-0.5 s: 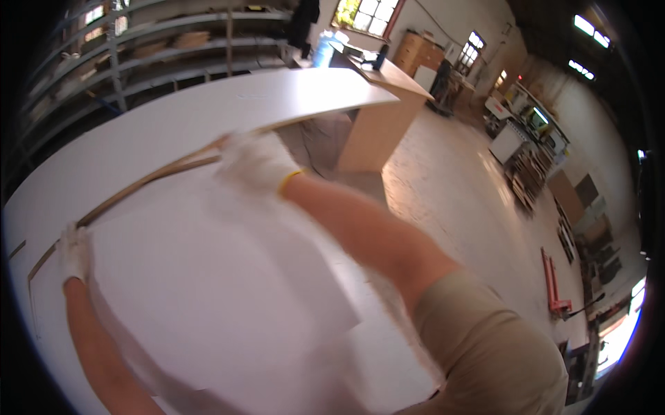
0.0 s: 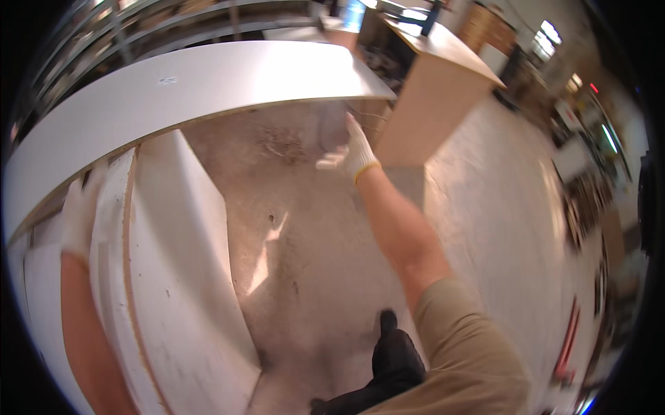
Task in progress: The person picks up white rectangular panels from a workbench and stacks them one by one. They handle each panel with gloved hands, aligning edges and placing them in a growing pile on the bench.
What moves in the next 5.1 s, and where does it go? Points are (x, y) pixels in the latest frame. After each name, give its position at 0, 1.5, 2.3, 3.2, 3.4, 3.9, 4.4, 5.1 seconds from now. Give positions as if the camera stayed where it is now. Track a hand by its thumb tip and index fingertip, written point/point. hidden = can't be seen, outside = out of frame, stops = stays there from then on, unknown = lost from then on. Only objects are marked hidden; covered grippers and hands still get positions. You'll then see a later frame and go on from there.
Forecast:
long narrow white panel: (177, 89) (77, 136) (50, 137) (69, 101) stops
left hand: (100, 174)/(90, 162) (95, 113)/(105, 114) (92, 303)/(106, 304) unknown
right hand: (348, 111)/(349, 134) (208, 67)/(202, 81) (183, 51)/(180, 59) (91, 389)/(75, 368) outside/(133, 411) outside outside (42, 302)/(38, 270)

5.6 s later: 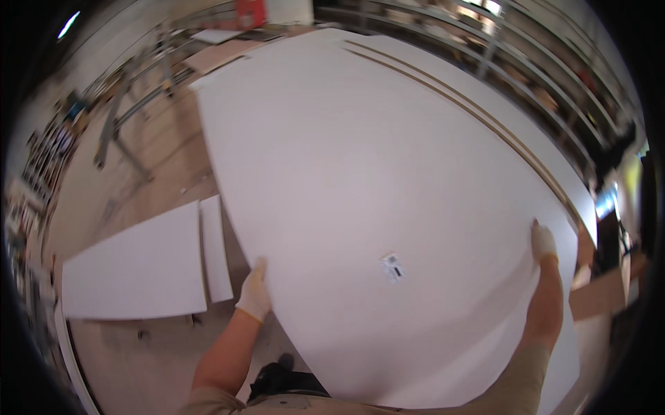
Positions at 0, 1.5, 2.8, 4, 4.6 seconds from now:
large wide white panel: (374, 228) (196, 331) (131, 269) (241, 141) (288, 107)
left hand: (261, 259)/(279, 258) (160, 395)/(172, 383) (141, 356)/(151, 348) (213, 237)/(202, 235) (405, 141)/(399, 132)
right hand: (534, 222)/(534, 230) (456, 60)/(469, 82) (200, 156)/(214, 157) (380, 221)/(383, 202) (467, 103)/(467, 98)

